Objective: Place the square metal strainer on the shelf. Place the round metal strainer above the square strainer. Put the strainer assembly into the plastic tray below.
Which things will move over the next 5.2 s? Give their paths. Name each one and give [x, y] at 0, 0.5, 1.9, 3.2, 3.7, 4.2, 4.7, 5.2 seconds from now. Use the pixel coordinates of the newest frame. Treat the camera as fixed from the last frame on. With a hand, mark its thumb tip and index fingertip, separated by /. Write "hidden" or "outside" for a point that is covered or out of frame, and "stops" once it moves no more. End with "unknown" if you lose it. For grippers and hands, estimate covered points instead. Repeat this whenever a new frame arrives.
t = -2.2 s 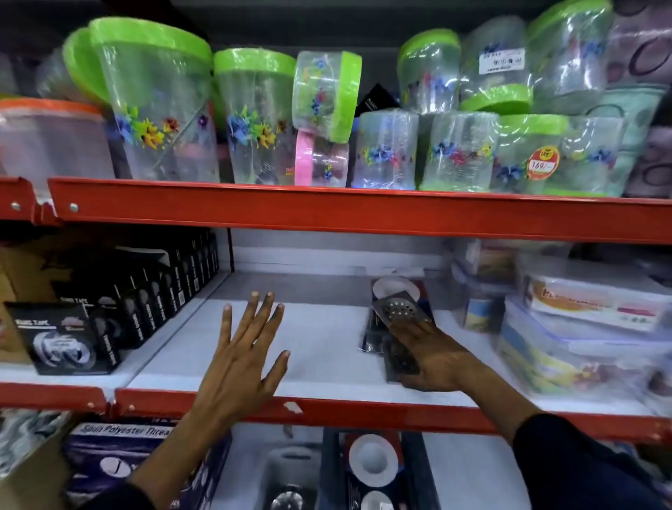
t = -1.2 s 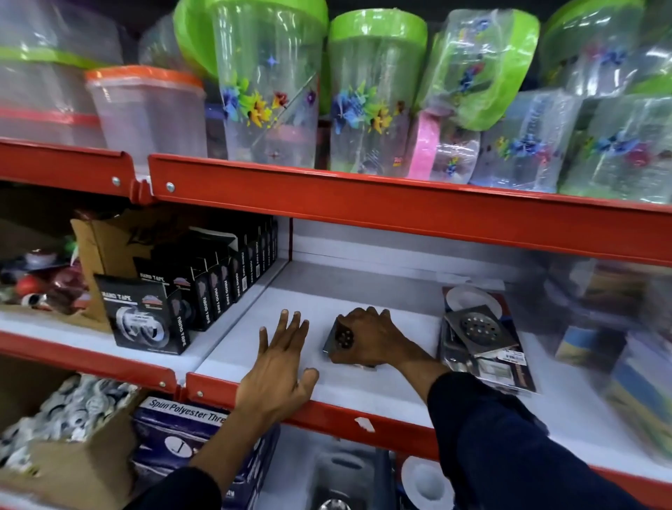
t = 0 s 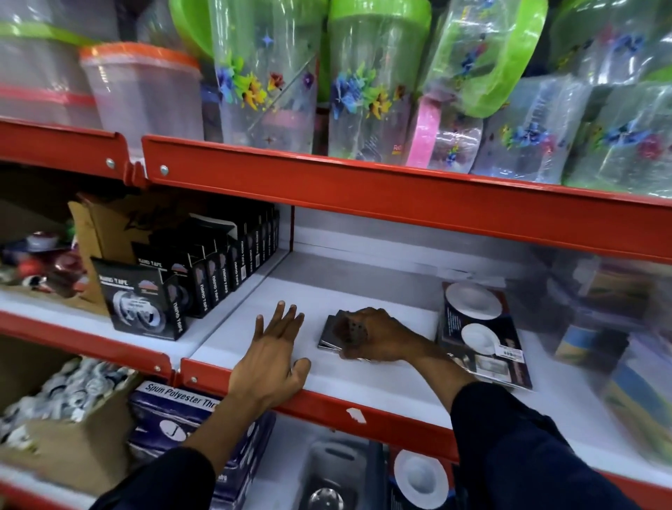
square perforated metal strainer: [330, 336] [330, 336] [330, 336] [330, 336] [330, 336] [330, 336] [330, 336] [349, 340]
metal strainer with round perforated centre: [352, 330] [349, 335] [349, 335] [358, 338] outside [319, 509] outside outside
packaged white strainers with hang tab: [480, 329] [480, 329] [494, 354] [483, 360] stops
left hand: [302, 359]/[301, 310] [309, 362]/[308, 314] [460, 403]/[447, 366] [301, 349]/[300, 303] [304, 355]/[302, 315] [301, 355]/[304, 320] [302, 355]/[302, 317] [303, 353]/[300, 313]
right hand: [340, 359]/[344, 335] [376, 350]/[391, 300] [531, 421]/[527, 420] [365, 376]/[374, 313] outside/[359, 483] outside/[336, 499] [324, 481]/[315, 463] [343, 359]/[358, 317]

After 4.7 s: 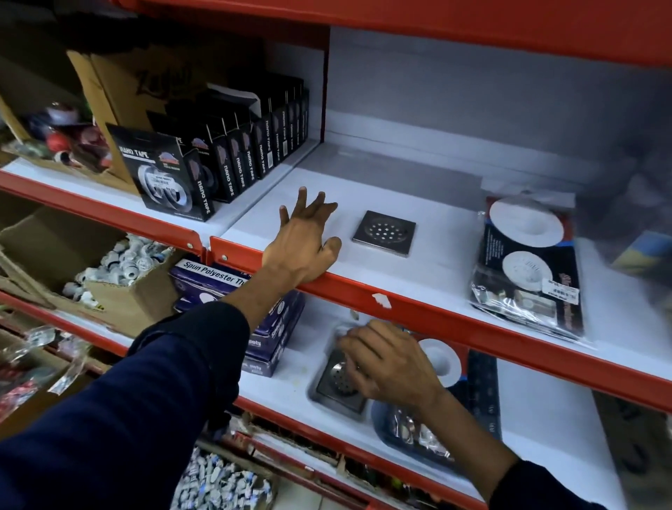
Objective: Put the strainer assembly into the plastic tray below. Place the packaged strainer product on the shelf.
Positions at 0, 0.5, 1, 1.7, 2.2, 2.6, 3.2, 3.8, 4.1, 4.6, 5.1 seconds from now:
square perforated metal strainer: [384, 232] [381, 230] [393, 249] [351, 373] [341, 374] [350, 382] stops
packaged white strainers with hang tab: [528, 263] [528, 263] [528, 263] [528, 263] [528, 263] [528, 263] [526, 255] [552, 295] [514, 351] [449, 474] [465, 429]
left hand: [330, 240]/[332, 203] [331, 238]/[330, 199] [332, 239]/[330, 203] [329, 242]/[332, 207] [329, 240]/[332, 207] [338, 240]/[338, 204] [490, 270]/[482, 244] [514, 302]/[505, 290] [461, 391]/[451, 356] [405, 483]/[406, 464] [445, 414]/[457, 397]
right hand: [347, 351]/[340, 336] [372, 249]/[393, 209] [379, 286]/[394, 217] [347, 396]/[356, 353] [335, 392]/[346, 353] [379, 308]/[376, 282] [546, 282]/[578, 266] [621, 343]/[620, 310] [564, 444]/[557, 407] outside [544, 426]/[534, 402]

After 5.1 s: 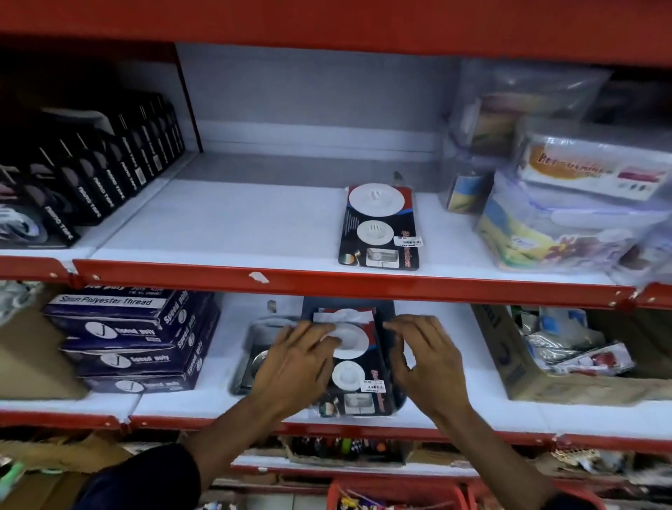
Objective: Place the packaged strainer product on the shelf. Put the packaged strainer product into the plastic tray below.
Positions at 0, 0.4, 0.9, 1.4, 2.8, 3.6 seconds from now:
packaged white strainers on black-red card: [378, 226] [377, 225] [375, 228] [356, 336] [347, 352] [349, 353]
left hand: [330, 357]/[339, 342] [358, 246]/[348, 228] [337, 241]/[340, 238] [298, 378]/[311, 361] [307, 358]/[310, 346] [248, 382]/[266, 379]
right hand: [399, 339]/[388, 323] [399, 250]/[407, 239] [416, 242]/[425, 230] [407, 394]/[394, 381] [376, 370]/[376, 360] [283, 380]/[290, 378]

